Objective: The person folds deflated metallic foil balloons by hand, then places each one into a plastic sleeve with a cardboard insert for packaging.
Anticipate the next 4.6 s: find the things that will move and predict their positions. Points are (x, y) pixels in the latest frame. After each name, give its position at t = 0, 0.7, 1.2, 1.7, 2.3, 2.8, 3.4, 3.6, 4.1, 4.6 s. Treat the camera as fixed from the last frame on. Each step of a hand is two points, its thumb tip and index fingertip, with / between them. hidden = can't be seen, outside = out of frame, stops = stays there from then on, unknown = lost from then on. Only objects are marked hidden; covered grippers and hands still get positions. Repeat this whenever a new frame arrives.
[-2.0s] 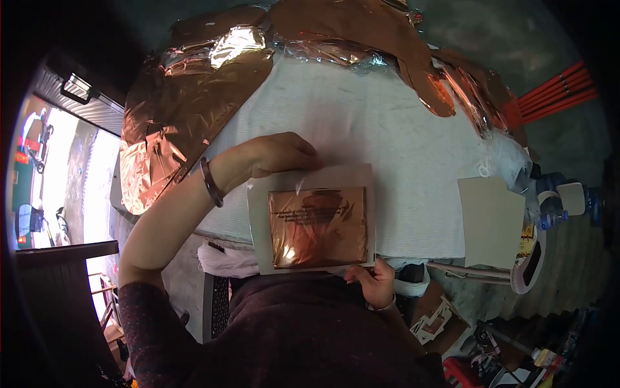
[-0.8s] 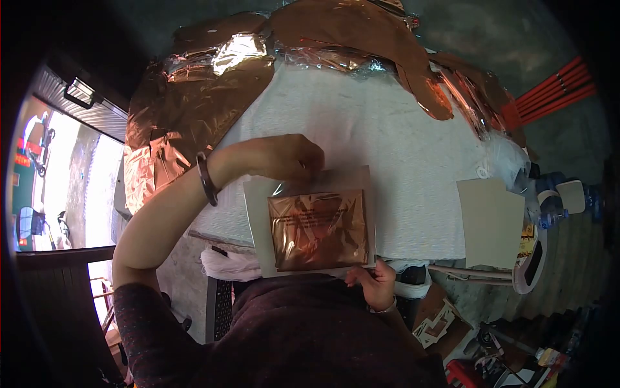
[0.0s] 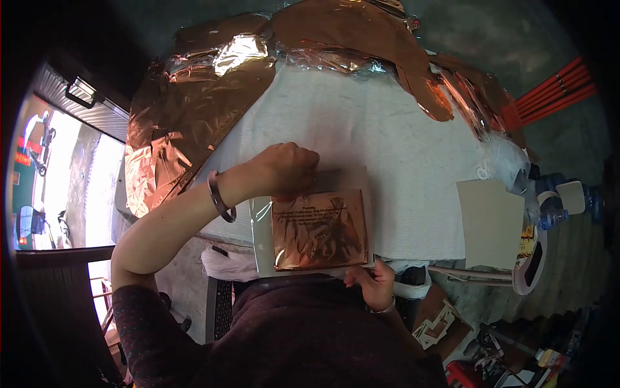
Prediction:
left hand: (308, 179)/(303, 174) (302, 171)/(305, 173) (203, 161)/(208, 161) (310, 168)/(308, 169) (321, 169)/(314, 174) (289, 172)/(291, 176) (308, 182)/(299, 185) (312, 176)/(296, 187) (302, 165)/(297, 160) (264, 273)/(268, 267)

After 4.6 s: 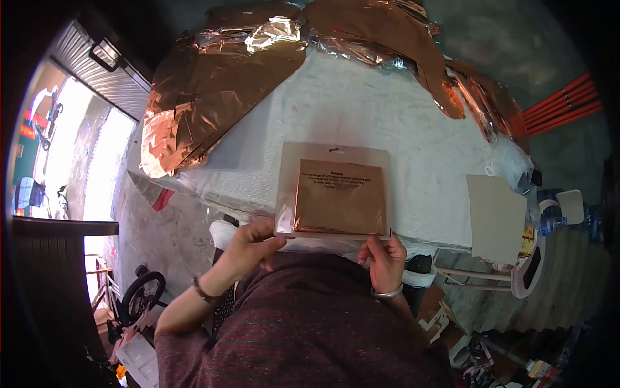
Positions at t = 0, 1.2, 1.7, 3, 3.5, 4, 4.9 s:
clear plastic sleeve with folded copper balloon and cardboard insert: (337, 194) (341, 194) (344, 192) (346, 193) (360, 167) (363, 164) (354, 164)
left hand: (281, 242)/(284, 236) (297, 237)/(298, 223) (292, 233)/(295, 225) (353, 179)/(355, 149) (377, 177)/(383, 147) (382, 204)/(388, 167) (374, 211)/(393, 185)
right hand: (371, 237)/(370, 236) (371, 240)/(372, 234) (374, 237)/(373, 236) (389, 229)/(379, 233) (421, 216)/(419, 209) (511, 175)/(512, 173) (515, 177)/(514, 181)

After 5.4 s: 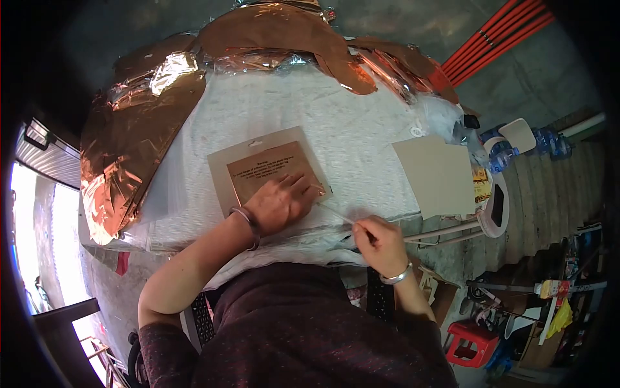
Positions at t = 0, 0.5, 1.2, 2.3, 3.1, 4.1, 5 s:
thin white plastic straw: (339, 215) (338, 200) (328, 194) hidden hidden hidden hidden
left hand: (304, 201)/(309, 192) (303, 198)/(309, 189) (303, 199)/(312, 188) (303, 198)/(309, 188) (305, 197)/(309, 184) (287, 195)/(281, 147) (288, 204)/(314, 189)
right hand: (357, 228)/(357, 226) (348, 214)/(352, 217) (334, 208)/(340, 210) (322, 216)/(326, 192) (314, 214)/(322, 182) (294, 214)/(303, 169) (332, 207)/(323, 204)

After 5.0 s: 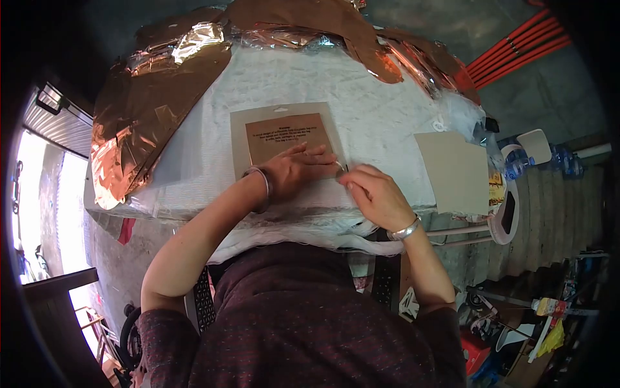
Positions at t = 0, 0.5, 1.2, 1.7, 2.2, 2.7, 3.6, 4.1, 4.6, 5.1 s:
clear plastic sleeve with folded copper balloon and cardboard insert: (287, 147) (287, 147) (287, 150) (285, 149) (283, 149) (281, 150) (273, 162) (276, 161) (277, 164) (286, 175)
left hand: (306, 181)/(334, 168) (302, 179)/(332, 166) (312, 174)/(335, 168) (257, 190)/(275, 177) (258, 187)/(275, 174) (254, 186)/(274, 174) (246, 216)/(252, 207) (246, 198)/(243, 194) (243, 218)/(247, 198) (251, 215)/(268, 197)
right hand: (352, 188)/(343, 184) (345, 190)/(345, 185) (365, 264)/(363, 252) (319, 223)/(319, 214) (309, 215)/(300, 218) (309, 213)/(298, 212) (341, 219)/(337, 187) (334, 173)/(340, 176) (344, 167)/(351, 157) (328, 222)/(334, 195)

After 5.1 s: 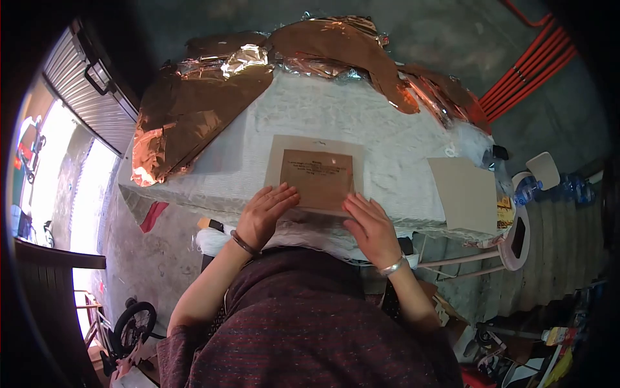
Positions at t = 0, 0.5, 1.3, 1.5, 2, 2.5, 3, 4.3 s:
clear plastic sleeve with folded copper balloon and cardboard insert: (316, 177) (371, 155) (358, 160) (391, 197) (489, 313) (441, 326) hidden hidden
left hand: (280, 210)/(297, 195) (273, 220)/(285, 205) (315, 188)/(314, 176) (343, 217)/(341, 215) (359, 258)/(371, 243) (236, 222)/(241, 209) (202, 167)/(198, 152) (158, 186)/(159, 170)
right hand: (347, 224)/(355, 200) (393, 183)/(398, 184) (376, 188)/(380, 187) (404, 224)/(402, 223) (473, 315)/(472, 312) (441, 324)/(437, 321) (416, 176)/(412, 170) (200, 123)/(202, 126)

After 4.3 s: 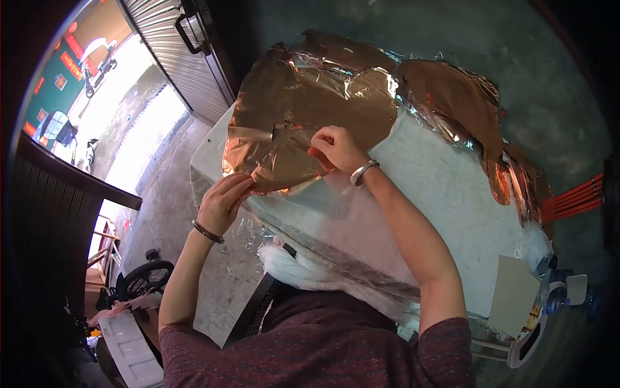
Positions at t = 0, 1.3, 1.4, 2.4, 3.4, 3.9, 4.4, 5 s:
copper foil number balloon with triangular hole: (305, 126) (308, 119) (305, 132) (455, 223) (464, 206) stops
copper animal-shaped foil balloon: (460, 102) (460, 102) (460, 102) (460, 102) (460, 106) (458, 105) (457, 103) (457, 199)
left hand: (245, 196)/(251, 179) (280, 183)/(276, 167) (277, 191)/(270, 174) (402, 220)/(416, 184) (405, 219)/(418, 186) (406, 219)/(416, 187) (406, 219)/(416, 186) (404, 211)/(416, 185)
right hand: (312, 141)/(312, 143) (292, 151)/(293, 157) (307, 173)/(307, 176) (470, 242)/(479, 224) (458, 106)/(457, 108) (441, 108)/(442, 105) (442, 100)/(441, 101) (461, 240)/(457, 235)

